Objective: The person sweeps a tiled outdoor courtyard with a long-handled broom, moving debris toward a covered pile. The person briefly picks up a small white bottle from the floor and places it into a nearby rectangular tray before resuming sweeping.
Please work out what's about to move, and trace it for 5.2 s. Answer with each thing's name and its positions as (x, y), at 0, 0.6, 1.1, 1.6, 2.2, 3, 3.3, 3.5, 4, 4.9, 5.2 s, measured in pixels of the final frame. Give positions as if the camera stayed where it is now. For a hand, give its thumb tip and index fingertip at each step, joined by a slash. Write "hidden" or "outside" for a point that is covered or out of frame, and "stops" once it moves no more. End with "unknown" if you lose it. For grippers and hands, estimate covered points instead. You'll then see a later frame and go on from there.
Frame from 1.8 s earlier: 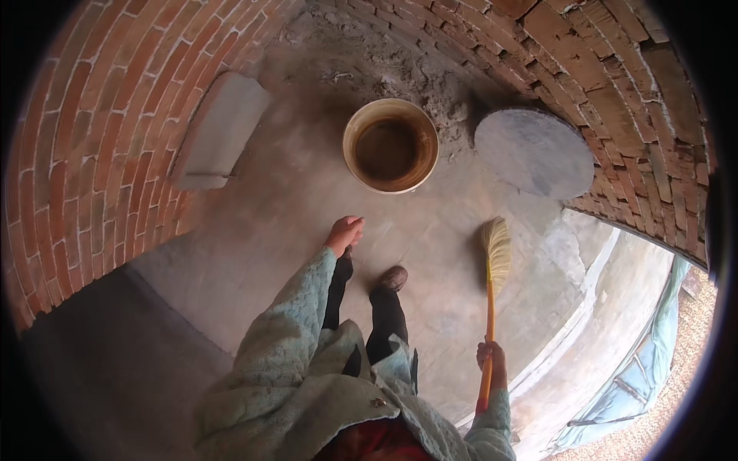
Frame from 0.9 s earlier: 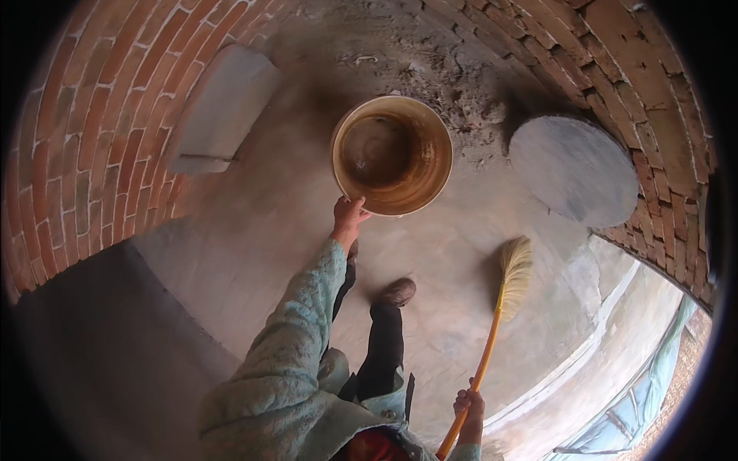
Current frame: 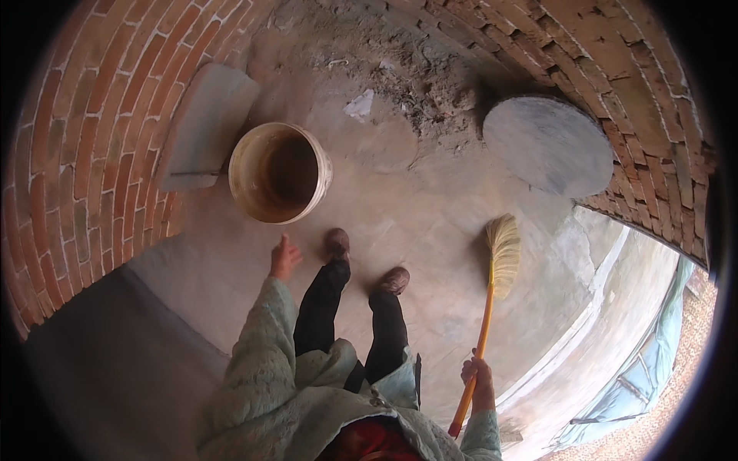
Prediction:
orange-handled broom: (489, 304) (447, 263) (441, 265) (420, 302) (419, 277) (411, 200) (476, 313) (490, 323) (439, 246) (482, 273) (517, 324)
left hand: (284, 235)/(290, 242) (276, 314)/(280, 315) (255, 308)/(260, 306) (262, 339)/(266, 338) (267, 350)/(268, 348) (265, 362)/(268, 364) (276, 353)/(279, 351) (277, 350)/(279, 347) (258, 343)/(262, 339) (262, 343)/(263, 347) (273, 349)/(271, 344)
right hand: (475, 359)/(476, 352) (427, 310)/(431, 307) (461, 354)/(457, 337) (411, 319)/(418, 327) (451, 369)/(439, 345) (416, 261)/(416, 243) (463, 409)/(470, 380) (482, 373)/(480, 381) (441, 299)/(440, 298) (466, 317)/(467, 319) (488, 387)/(500, 363)

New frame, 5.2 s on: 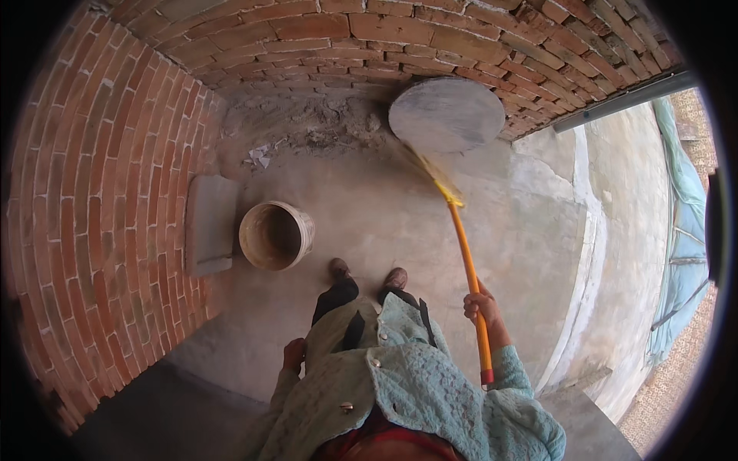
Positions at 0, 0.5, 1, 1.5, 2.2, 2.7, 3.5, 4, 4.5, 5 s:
orange-handled broom: (462, 240) (465, 221) (431, 242) (367, 230) (378, 246) (519, 276) (595, 290) (617, 270) (646, 242) (644, 247)
left hand: (309, 349)/(307, 347) (306, 350)/(306, 351) (308, 340)/(313, 340) (316, 345)/(313, 343) (323, 339)/(321, 338) (334, 297)/(334, 301) (498, 179)/(494, 178) (513, 177)/(508, 177) (564, 160)/(559, 156) (648, 94)/(642, 77)
right hand: (471, 297)/(472, 276) (460, 244)/(460, 240) (444, 300)/(442, 284) (393, 256)/(393, 261) (410, 288)/(401, 275) (516, 323)/(515, 306) (591, 309)/(591, 309) (617, 283)/(617, 283) (648, 257)/(648, 255) (647, 257)/(646, 256)

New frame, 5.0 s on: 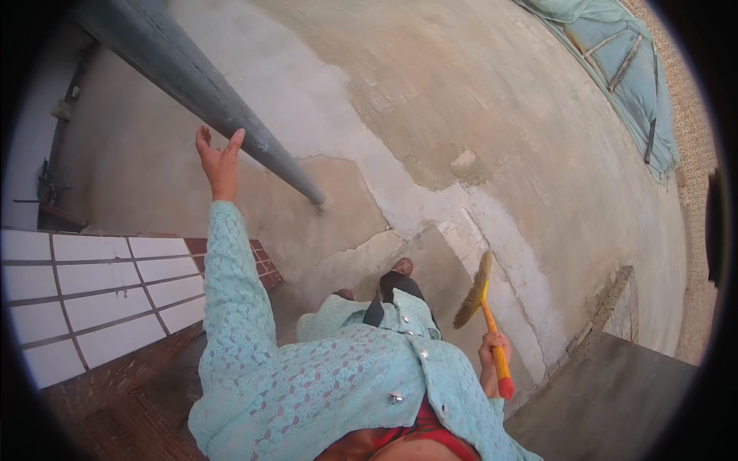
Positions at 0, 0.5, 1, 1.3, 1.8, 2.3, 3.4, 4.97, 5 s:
orange-handled broom: (489, 318) (499, 196) (442, 111) (417, 85) (385, 90) (343, 95) (325, 36) (306, 37) (295, 37)
left hand: (240, 133)/(209, 127) (244, 124)/(217, 121) (259, 150)/(240, 141) (253, 149)/(228, 141) (251, 142)/(224, 154) (274, 170)/(242, 176) (351, 186)/(347, 201) (300, 151)/(298, 161) (300, 152)/(298, 161)
right hand: (502, 331)/(499, 331) (511, 211)/(510, 213) (462, 114)/(459, 114) (430, 84)/(426, 83) (401, 89)/(400, 94) (343, 96)/(348, 93) (332, 30)/(334, 30) (318, 41)/(319, 42) (311, 40)/(311, 41)

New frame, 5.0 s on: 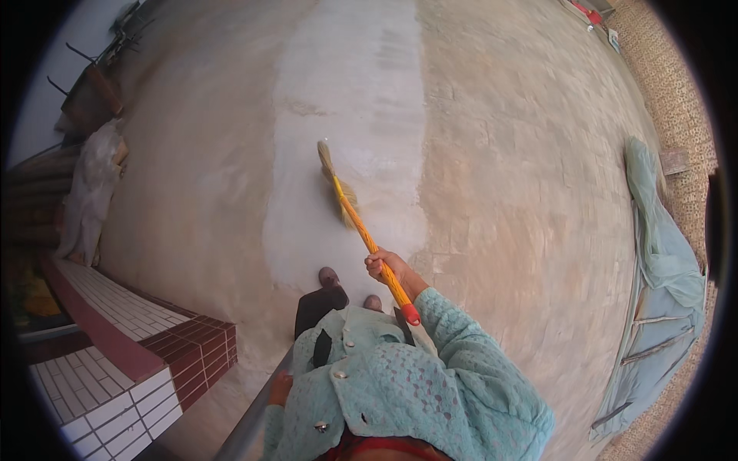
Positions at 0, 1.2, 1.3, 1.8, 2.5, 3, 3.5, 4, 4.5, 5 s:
orange-handled broom: (361, 228) (367, 153) (365, 140) (441, 134) (325, 92) (377, 64) (291, 67) (323, 26) (316, 78) (280, 72)
left hand: (291, 378)/(287, 372) (279, 293)/(274, 283) (284, 278)/(279, 271) (291, 292)/(285, 288) (312, 299)/(309, 299) (288, 224)/(288, 227) (297, 241)/(298, 249) (298, 229)/(299, 236) (300, 235)/(300, 243) (312, 243)/(311, 248)
right hand: (374, 258)/(373, 256) (374, 174)/(372, 175) (377, 164)/(374, 162) (440, 158)/(441, 154) (346, 102)/(345, 104) (393, 71)/(390, 72) (302, 66)/(301, 67) (345, 32)/(344, 34) (325, 78)/(329, 78) (331, 59)/(322, 68)

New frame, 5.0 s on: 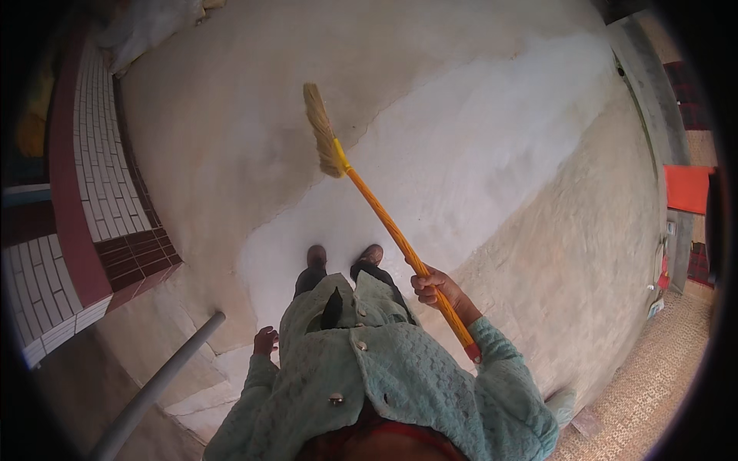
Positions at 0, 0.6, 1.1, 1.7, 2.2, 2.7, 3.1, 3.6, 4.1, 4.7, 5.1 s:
orange-handled broom: (379, 210) (452, 192) (466, 230) (516, 120) (503, 120) (531, 91) (519, 141) (486, 63) (453, 95) (455, 40) (391, 56)
left hand: (276, 333)/(273, 327) (275, 316)/(272, 306) (279, 314)/(274, 305) (305, 199)/(302, 198) (311, 148)/(306, 151) (330, 145)/(324, 147) (328, 122)/(322, 121) (335, 134)/(329, 133) (341, 141)/(333, 141) (340, 165)/(330, 164) (340, 156)/(334, 161)
right hand: (423, 282)/(411, 265) (458, 247)/(460, 227) (467, 234)/(467, 238) (539, 158)/(532, 151) (510, 130)/(510, 130) (538, 114)/(533, 107) (516, 149)/(517, 150) (498, 97)/(493, 89) (481, 105)/(473, 105) (472, 72)/(467, 61) (430, 67)/(421, 66)

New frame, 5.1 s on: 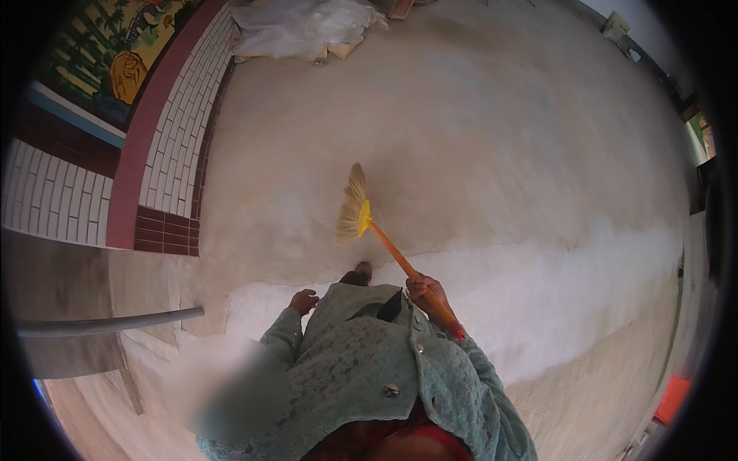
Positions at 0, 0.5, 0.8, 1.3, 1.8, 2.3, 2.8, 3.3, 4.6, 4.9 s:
orange-handled broom: (394, 251) (457, 243) (469, 211) (354, 202) (281, 243) (364, 237) (409, 198) (341, 226) (336, 176) (326, 174)
left hand: (319, 298)/(316, 295) (319, 286)/(321, 280) (403, 262)/(404, 265) (368, 249)/(372, 247) (292, 294)/(291, 293) (362, 281)/(362, 284) (363, 259)/(365, 254) (334, 270)/(334, 269) (333, 223)/(331, 224) (338, 201)/(336, 203)
right hand: (421, 279)/(415, 273) (456, 272)/(459, 266) (449, 243)/(464, 229) (382, 235)/(383, 222) (475, 347)/(476, 347) (453, 357)/(455, 361) (449, 351)/(449, 344) (449, 348)/(450, 341) (469, 339)/(468, 334) (476, 321)/(478, 316)

